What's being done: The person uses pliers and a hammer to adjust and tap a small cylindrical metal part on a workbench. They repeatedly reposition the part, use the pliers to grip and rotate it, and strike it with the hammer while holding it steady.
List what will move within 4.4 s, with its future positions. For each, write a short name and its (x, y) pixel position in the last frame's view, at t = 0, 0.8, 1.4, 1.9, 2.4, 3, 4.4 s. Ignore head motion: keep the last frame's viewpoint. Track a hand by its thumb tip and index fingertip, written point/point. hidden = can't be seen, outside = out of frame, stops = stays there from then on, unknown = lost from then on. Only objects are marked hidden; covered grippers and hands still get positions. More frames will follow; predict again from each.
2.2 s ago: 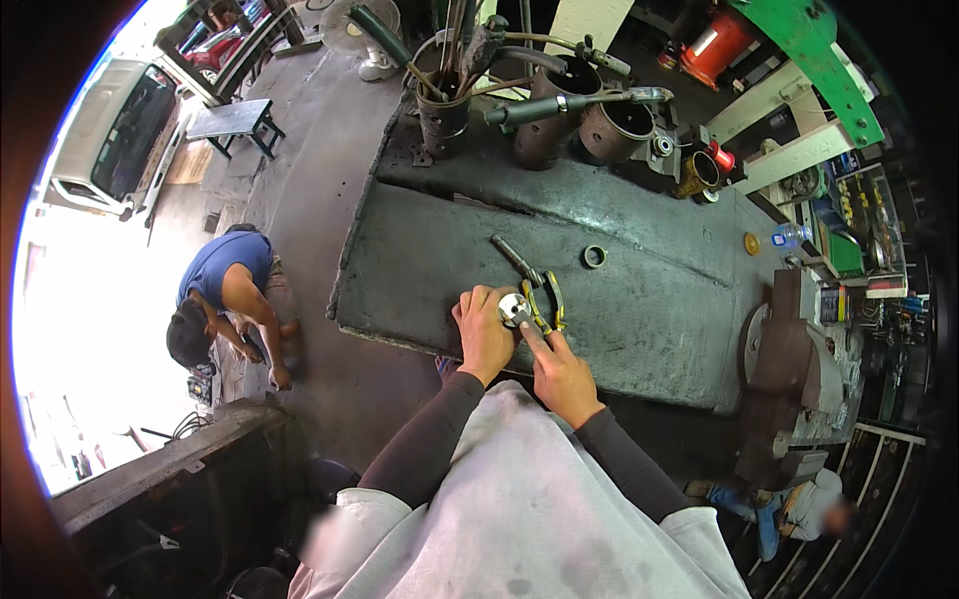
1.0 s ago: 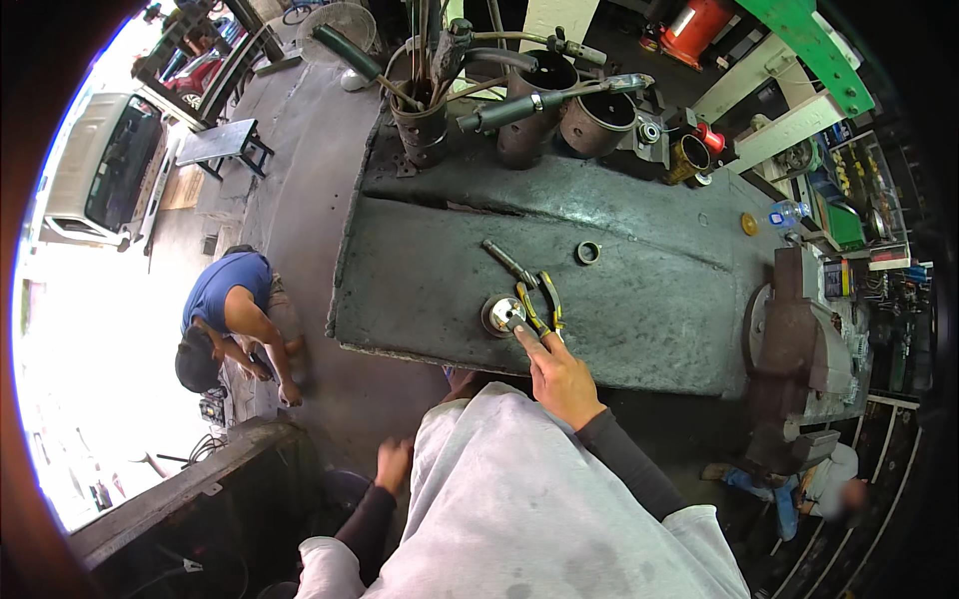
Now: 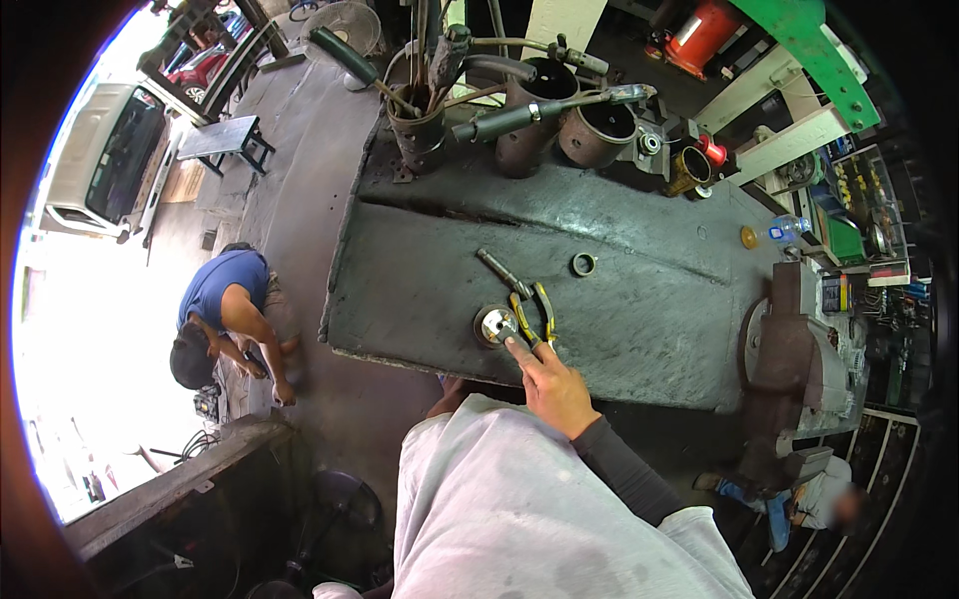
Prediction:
left hand: (417, 496)/(414, 499) (420, 502)/(419, 507) (421, 505)/(421, 511) (413, 491)/(409, 494) (498, 346)/(486, 305) stops

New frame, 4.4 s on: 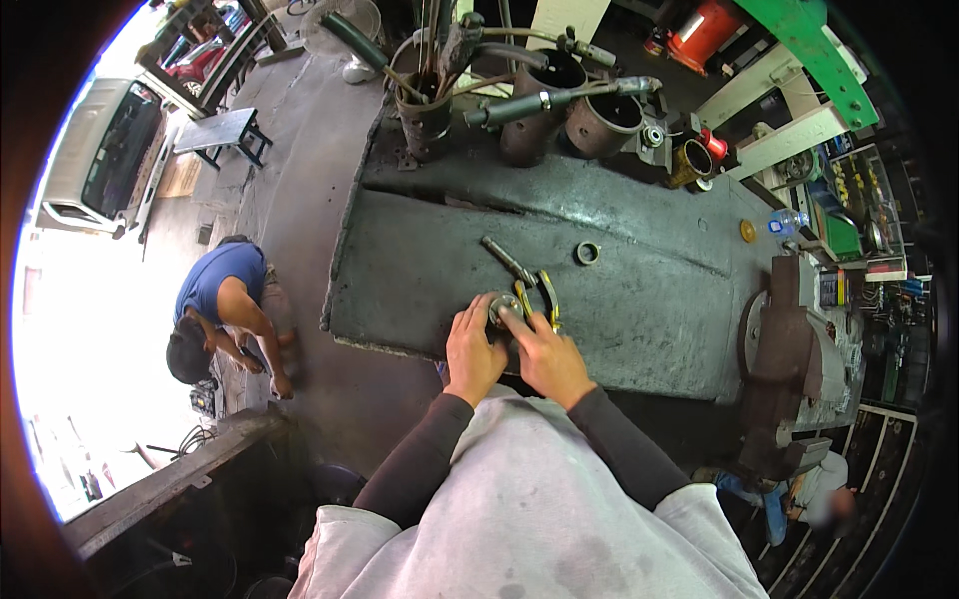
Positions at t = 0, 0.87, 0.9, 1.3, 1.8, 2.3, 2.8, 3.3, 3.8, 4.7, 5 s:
cylindrical metal part with brass pins: (503, 310) (503, 315) (503, 314) (503, 313) (563, 503) (520, 374) (493, 344) (482, 340) (475, 348) (468, 325) (493, 314)
orange hacksaw blade: hidden hidden hidden (597, 313) (602, 299) (583, 283) (605, 337) stops
left hand: (497, 333)/(492, 295) (499, 337)/(494, 299) (502, 336)/(493, 299) (520, 332)/(498, 293) (578, 513)/(570, 434) (546, 393)/(516, 334) (461, 315)/(480, 313) (449, 318)/(478, 320) (441, 321)/(471, 323) (490, 328)/(462, 302) (505, 324)/(483, 291)
right hand: (525, 349)/(506, 315) (537, 359)/(517, 328) (543, 363)/(523, 333) (598, 344)/(594, 314) (604, 332)/(597, 302) (593, 313)/(576, 283) (548, 358)/(557, 309) (531, 374)/(534, 357) (540, 374)/(547, 315) (567, 378)/(568, 349) (579, 387)/(580, 359)

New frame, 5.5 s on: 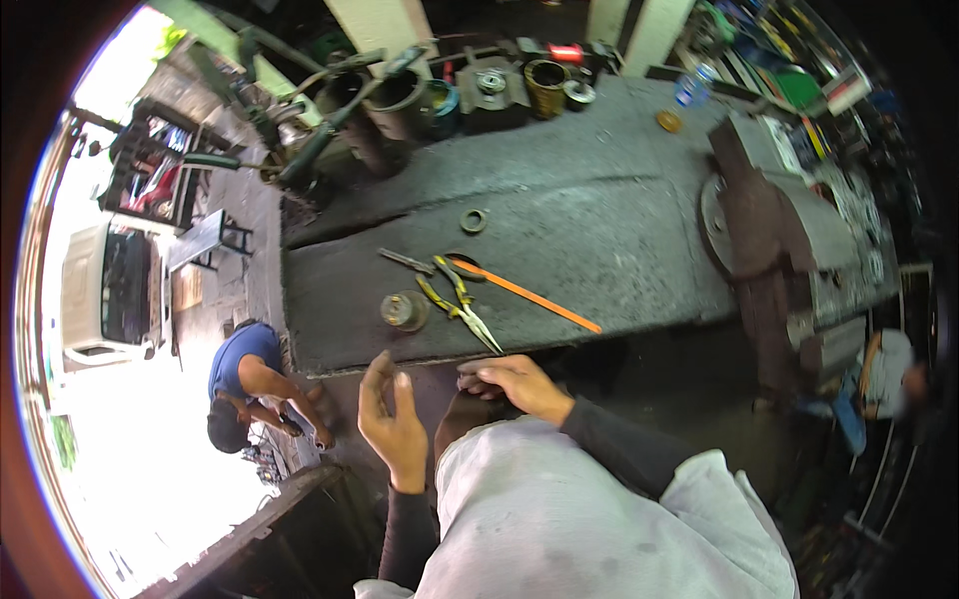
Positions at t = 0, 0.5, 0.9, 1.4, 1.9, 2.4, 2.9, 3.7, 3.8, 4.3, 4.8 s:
ball-peen hammer with black handle: hidden hidden hidden hidden hidden hidden (557, 385) (540, 411) (532, 368) (571, 289) (601, 264)
left hand: (418, 380)/(396, 357) (417, 434)/(406, 416) (399, 481)/(395, 476) (408, 515)/(409, 511) (414, 507)/(411, 502) (418, 478)/(411, 473) (413, 353)/(368, 320) (425, 319)/(397, 292) stops
right hand: (478, 372)/(458, 372) (451, 428)/(436, 431) (505, 431)/(501, 433) (507, 387)/(503, 390) (518, 349)/(511, 350) (533, 359)/(530, 361) (556, 373)/(554, 375) (582, 469)/(562, 419) (568, 428)/(551, 386) (618, 342)/(599, 312) (648, 292)/(648, 267)

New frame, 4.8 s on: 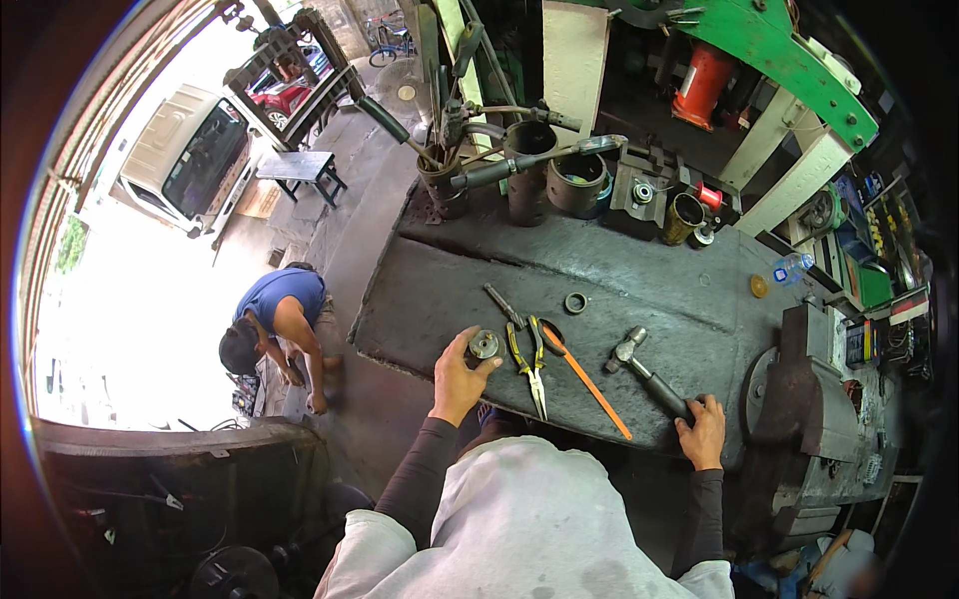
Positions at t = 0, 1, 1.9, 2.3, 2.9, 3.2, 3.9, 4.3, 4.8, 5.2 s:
cylindrical metal part with brass pins: (482, 347) (482, 346) (499, 358) (498, 373) (497, 357) (497, 365) (493, 380) (513, 384) (499, 403) (494, 407)
left hand: (495, 360)/(476, 327) (497, 362)/(478, 329) (495, 391)/(478, 329) (488, 411)/(477, 334) (418, 337)/(469, 330) (416, 348)/(466, 339) (420, 376)/(475, 351) (433, 383)/(495, 370) (422, 415)/(482, 383) (428, 410)/(484, 383)
right hand: (678, 422)/(688, 402) (677, 426)/(687, 406) (676, 426)/(687, 406) (674, 425)/(688, 403) (473, 418)/(527, 302) (467, 425)/(525, 310) (466, 434)/(526, 320) (483, 444)/(544, 331) (469, 466)/(526, 349) (466, 462)/(517, 351)

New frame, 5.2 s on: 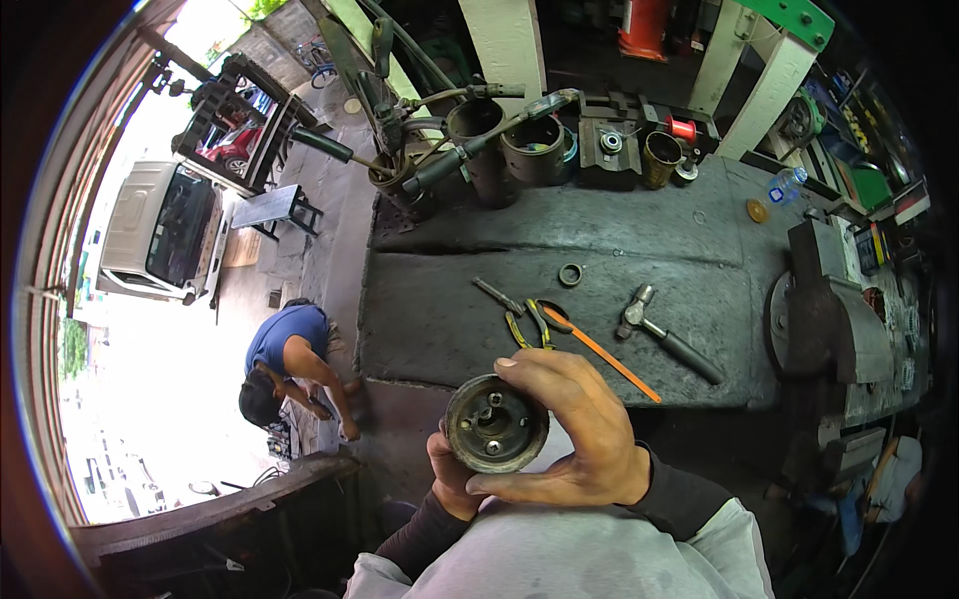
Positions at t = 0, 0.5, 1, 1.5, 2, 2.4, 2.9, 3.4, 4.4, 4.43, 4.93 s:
cylindrical metal part with brass pins: (496, 424) (511, 409) (506, 401) (498, 406) (489, 405) (489, 385) (507, 362) (500, 388) (527, 412) stops
left hand: (439, 430)/(491, 387) (441, 416)/(494, 391) (439, 414)/(489, 379) (425, 403)/(485, 374) (425, 404)/(484, 351) (462, 411)/(462, 341) (521, 376)/(499, 340) (517, 409)/(499, 364) (540, 448)/(517, 393) stops
right hand: (480, 486)/(503, 364) (494, 474)/(524, 353) (507, 465)/(531, 348) (498, 467)/(502, 372) (502, 459)/(505, 382) (521, 429)/(531, 345) (540, 403)/(546, 352) (527, 408)/(519, 345) (526, 426)/(522, 364) stops

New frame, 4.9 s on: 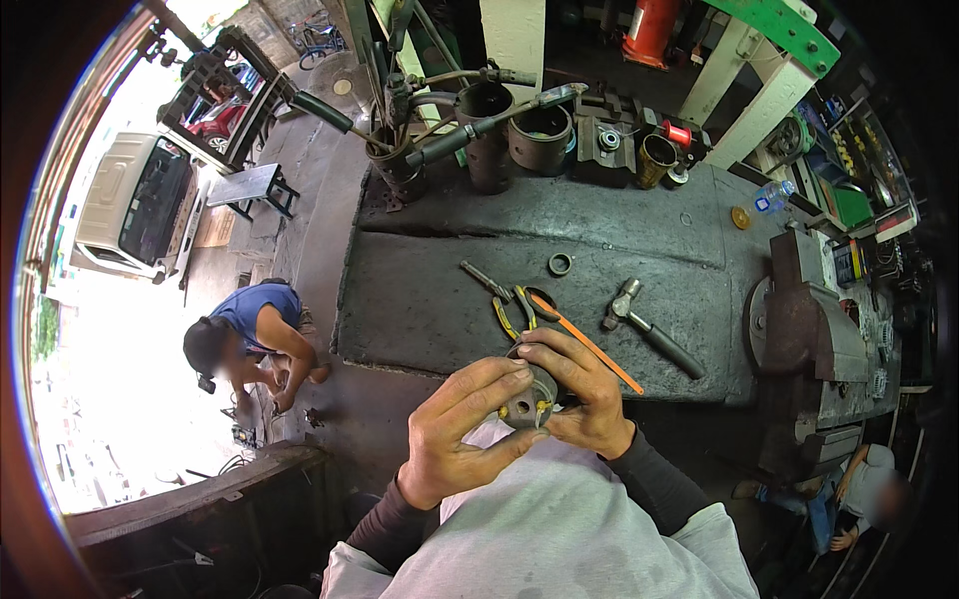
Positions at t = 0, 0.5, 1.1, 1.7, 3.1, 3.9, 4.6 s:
cylindrical metal part with brass pins: (526, 397) (527, 403) (527, 406) (516, 390) (619, 388) (846, 377) (816, 247)
ball-peen hammer with black handle: (656, 337) (656, 337) (656, 337) (656, 337) (666, 354) (824, 467) (909, 368)
left hand: (536, 433)/(525, 375) (541, 443)/(512, 378) (544, 448)/(508, 384) (531, 429)/(512, 372) (615, 408)/(576, 359) (841, 394)/(846, 363) (820, 260)/(817, 241)
right hand: (519, 412)/(521, 348) (517, 412)/(525, 349) (507, 425)/(518, 356) (502, 437)/(509, 357) (615, 334)/(625, 323) (782, 477)/(792, 450) (896, 376)/(909, 356)

